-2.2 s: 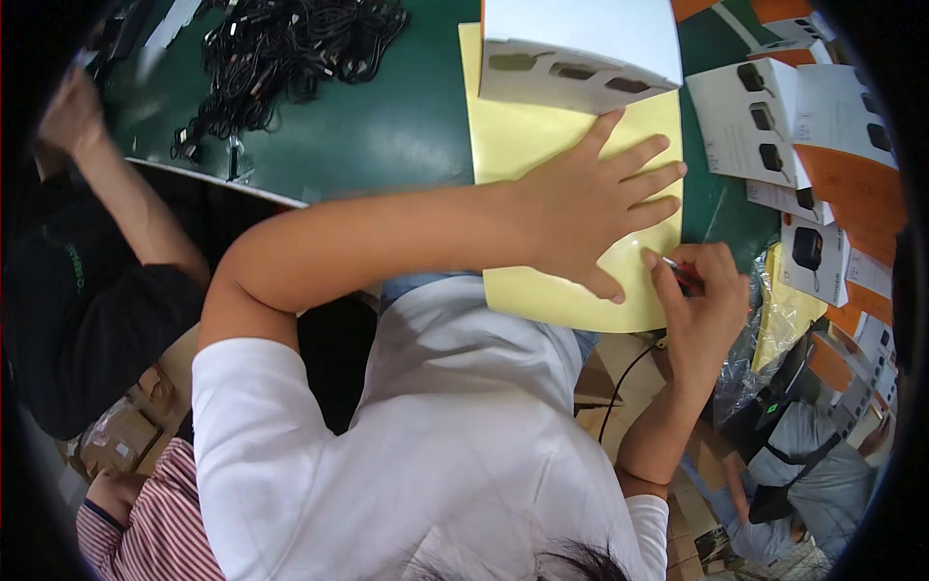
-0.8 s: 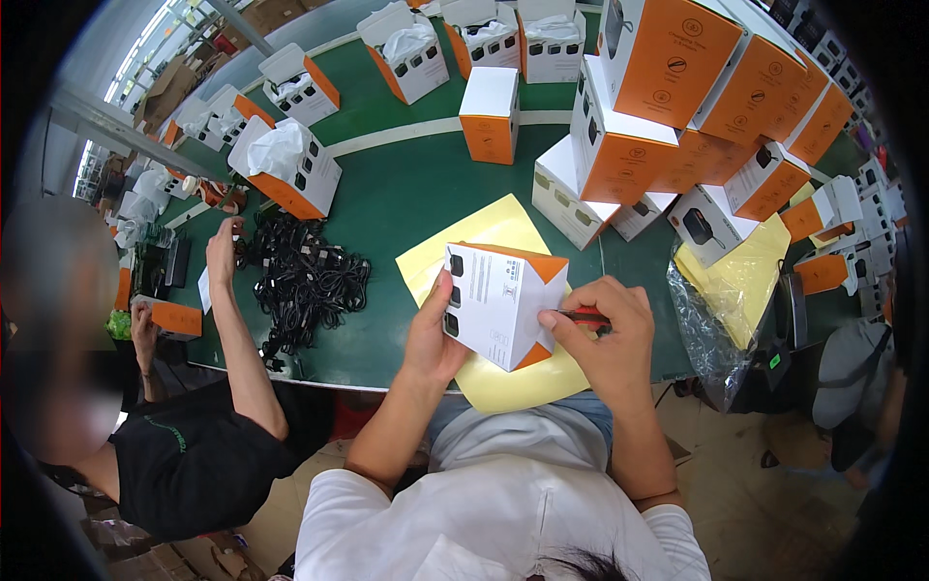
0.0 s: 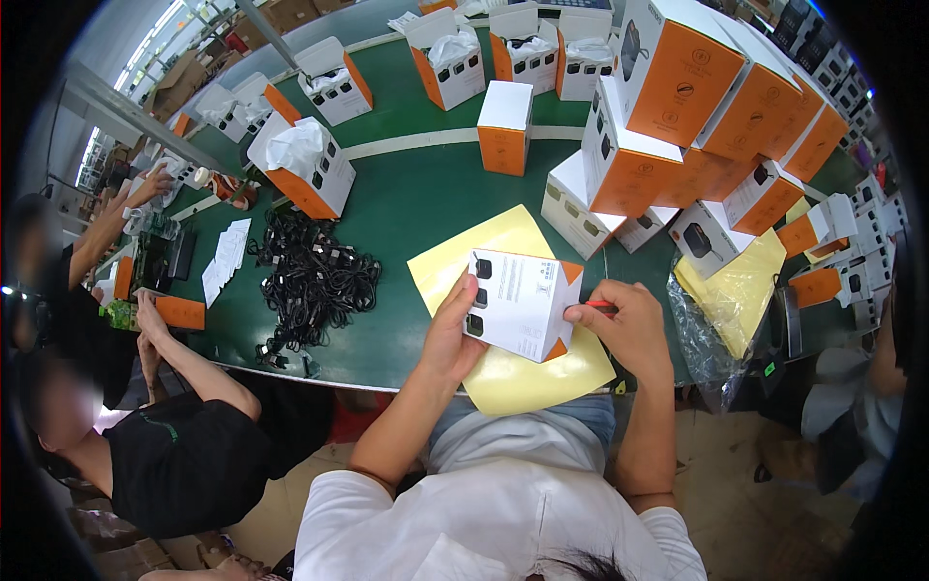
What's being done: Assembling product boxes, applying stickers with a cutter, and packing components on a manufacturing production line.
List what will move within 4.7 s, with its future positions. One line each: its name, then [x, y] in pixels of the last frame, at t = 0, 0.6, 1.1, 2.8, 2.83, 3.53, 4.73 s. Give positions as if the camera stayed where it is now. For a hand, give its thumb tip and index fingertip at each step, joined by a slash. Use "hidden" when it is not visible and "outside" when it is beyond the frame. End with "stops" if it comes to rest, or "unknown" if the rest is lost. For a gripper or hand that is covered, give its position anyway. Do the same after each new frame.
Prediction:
yellow sticker backing sheet: [511, 312] [511, 312] [511, 312] [505, 298] [505, 299] [488, 296] [488, 296]
red utility knife: [601, 306] [591, 303] [572, 308] [650, 296] stops
white and orange product box: [523, 304] [497, 307] [501, 313] [384, 164] stops
white and orange product box: [505, 126] [505, 126] [505, 126] [505, 126] [505, 126] [503, 128] [445, 188]
left hand: [470, 274]/[492, 256] [440, 277]/[469, 263] [443, 281]/[472, 267] [517, 304]/[513, 246] [521, 305]/[516, 252] [513, 133]/[494, 103] [454, 217]/[439, 186]
right hand: [569, 317]/[601, 316] [568, 319]/[592, 312] [533, 320]/[578, 316] [590, 319]/[586, 296] [591, 321]/[587, 299] [596, 345]/[591, 326] [583, 329]/[578, 317]

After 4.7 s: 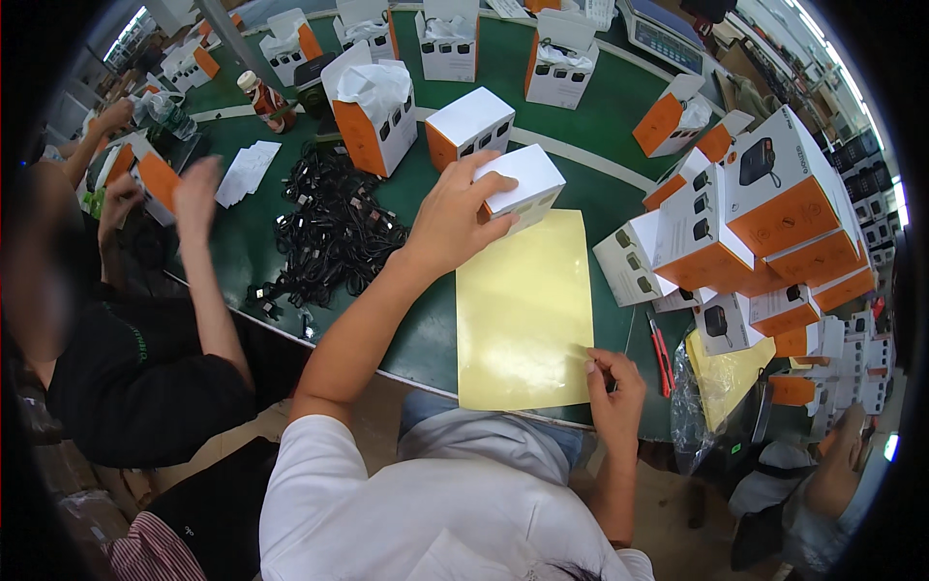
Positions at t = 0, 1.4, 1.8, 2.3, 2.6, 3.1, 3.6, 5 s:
white and orange product box: [518, 190] [540, 249] stops
left hand: [516, 222]/[513, 186] [550, 405]/[583, 357] [548, 412]/[584, 355] unknown
right hand: [595, 366]/[594, 354] [576, 394]/[576, 383] [573, 402]/[571, 393] [571, 396]/[571, 386] [571, 395]/[571, 391] [588, 382]/[594, 375] [596, 355]/[600, 355] [565, 295]/[574, 289]

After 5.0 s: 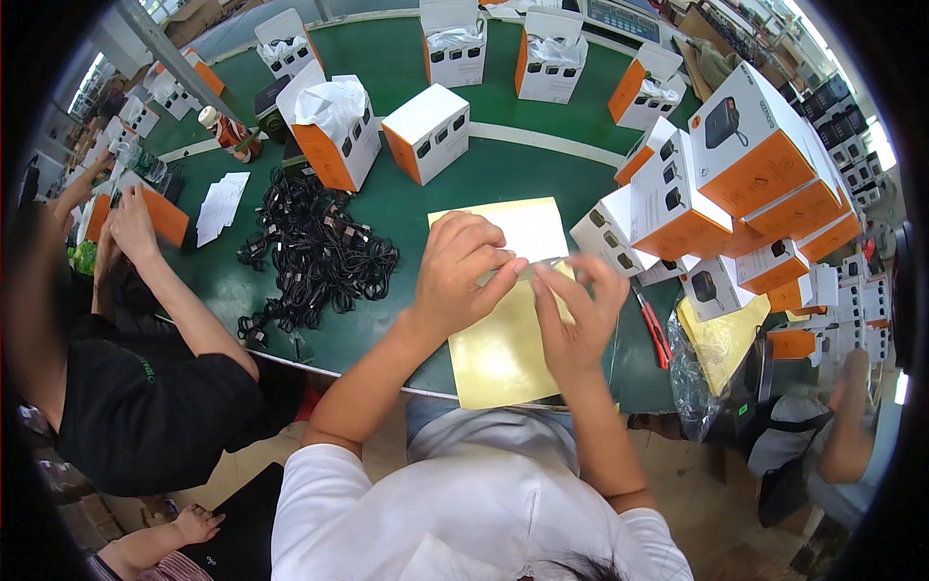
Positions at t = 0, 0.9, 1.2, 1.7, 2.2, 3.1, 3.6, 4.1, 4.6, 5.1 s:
white and orange product box: [515, 238] [515, 233] [515, 233] [515, 233] [515, 233] [515, 233] [512, 269] [522, 288] [521, 294] [526, 305]
left hand: [520, 265]/[508, 262] [511, 400]/[545, 354] [513, 401]/[545, 354] [512, 402]/[544, 354] [522, 410]/[551, 346] [546, 314]/[545, 295] [467, 214]/[498, 197] [477, 236]/[504, 217] [478, 245]/[500, 223] [474, 260]/[502, 244]
right hand: [546, 282]/[554, 275] [533, 391]/[530, 379] [533, 397]/[529, 385] [532, 391]/[528, 379] [550, 374]/[553, 369] [586, 345]/[588, 340] [611, 336]/[612, 326] [577, 316]/[580, 311] [566, 309]/[588, 299] [565, 297]/[572, 294]

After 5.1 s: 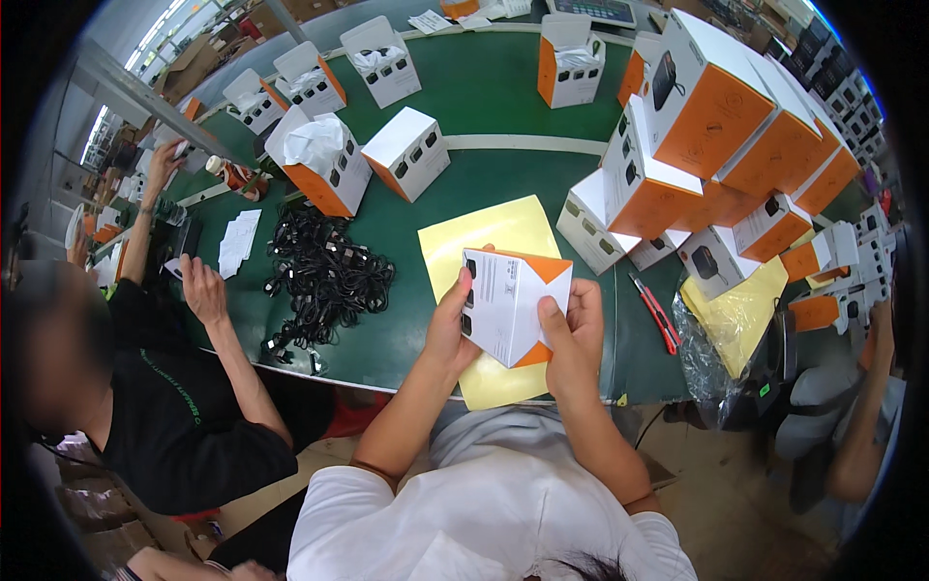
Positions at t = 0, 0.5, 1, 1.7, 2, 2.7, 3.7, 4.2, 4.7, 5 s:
white and orange product box: [406, 153] [406, 153] [409, 154] [515, 114] [517, 116] [436, 167] [768, 255] [769, 283] stops
white and orange product box: [515, 305] [532, 125] [545, 137] [555, 134] [552, 134] [459, 127] [798, 269] stops
white and orange product box: [704, 96] [704, 96] [704, 96] [704, 96] [704, 96] [704, 96] [704, 96] [709, 92] [483, 125] [451, 227]
left hand: [462, 267]/[491, 250] [544, 130]/[519, 97] [417, 171]/[405, 125] [553, 108]/[524, 86] [568, 149]/[539, 92] [390, 133]/[409, 131] [786, 248]/[757, 220] [763, 170]/[761, 64] [474, 154]/[415, 89] [450, 259]/[428, 217]
right hand: [546, 293]/[557, 290] [546, 314]/[545, 301] [591, 334]/[590, 329] [581, 347]/[584, 337] [525, 341]/[527, 323] [446, 193]/[492, 155] [802, 273]/[795, 266] [848, 244]/[880, 221] [682, 343]/[708, 305] [591, 315]/[590, 309]

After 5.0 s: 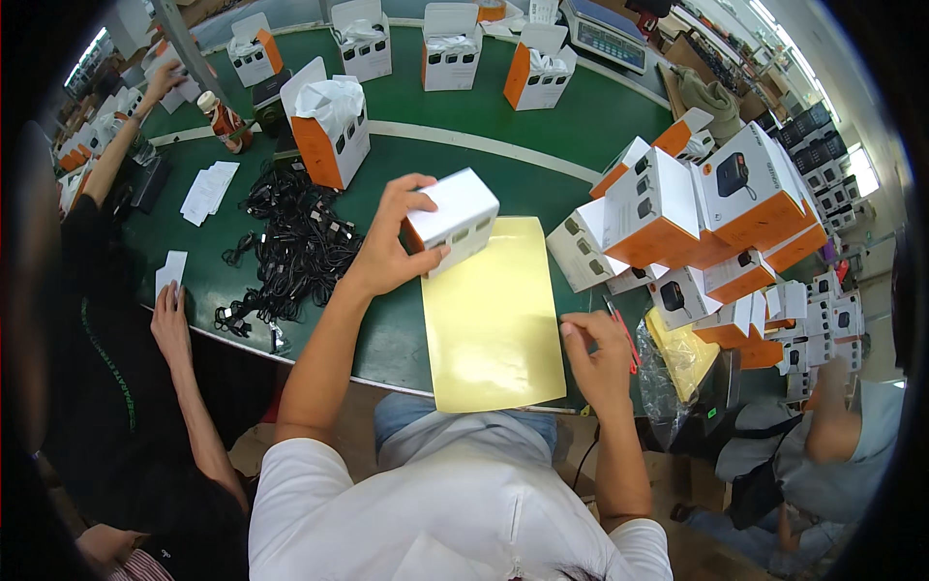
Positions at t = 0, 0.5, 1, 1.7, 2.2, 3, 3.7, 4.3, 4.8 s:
red utility knife: [626, 338] [621, 344] [582, 361] [562, 347] [567, 351] [610, 357] [553, 304] [548, 291] [550, 303]
white and orange product box: [453, 221] [454, 212] [454, 212] [454, 212] [454, 212] [454, 212] [489, 256] stops
left hand: [444, 252]/[435, 205] [483, 335]/[498, 317] [515, 360]/[538, 310] [523, 378]/[545, 321] [524, 378]/[547, 322] [447, 250]/[477, 206] [481, 290]/[494, 272] [492, 292]/[482, 260] [495, 287]/[481, 239]
right hand: [570, 329]/[570, 323] [620, 350]/[628, 343] [589, 368]/[588, 362] [568, 354]/[562, 347] [542, 355]/[558, 348] [584, 354]/[600, 355] [518, 303]/[538, 303] [514, 283]/[535, 282] [530, 307]/[526, 290]

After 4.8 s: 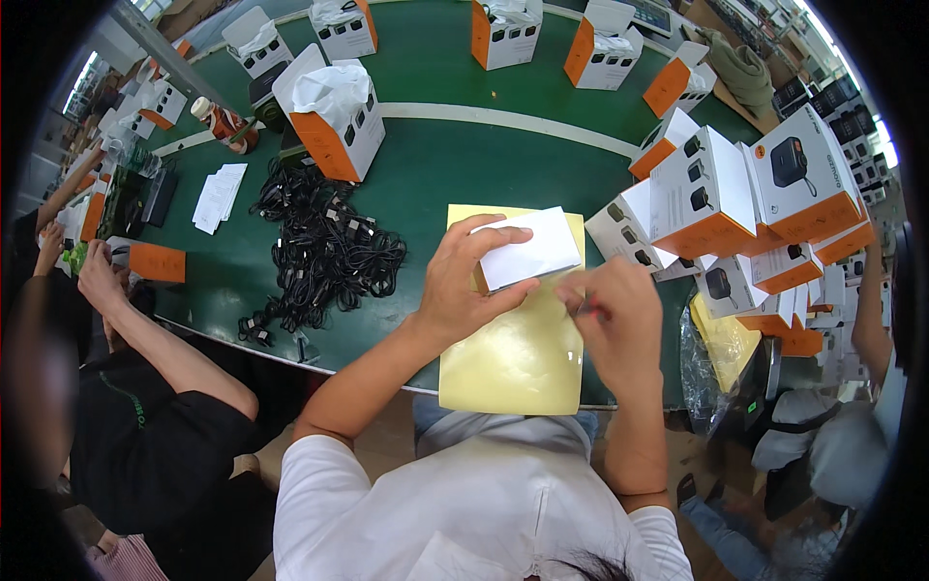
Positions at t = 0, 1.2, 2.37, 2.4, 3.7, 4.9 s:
red utility knife: [594, 306] [633, 362] [603, 381] [602, 380] [639, 335] [625, 330]
white and orange product box: [527, 250] [469, 194] [469, 194] [469, 194] [523, 268] [526, 296]
left hand: [532, 283]/[515, 234] [537, 336]/[554, 312] [557, 395]/[582, 327] [557, 395]/[582, 327] [467, 239]/[499, 225] [477, 271]/[504, 253]
right hand: [571, 307]/[567, 289] [622, 363]/[626, 349] [582, 381]/[596, 377] [581, 380]/[596, 377] [607, 332]/[621, 327] [565, 335]/[614, 331]

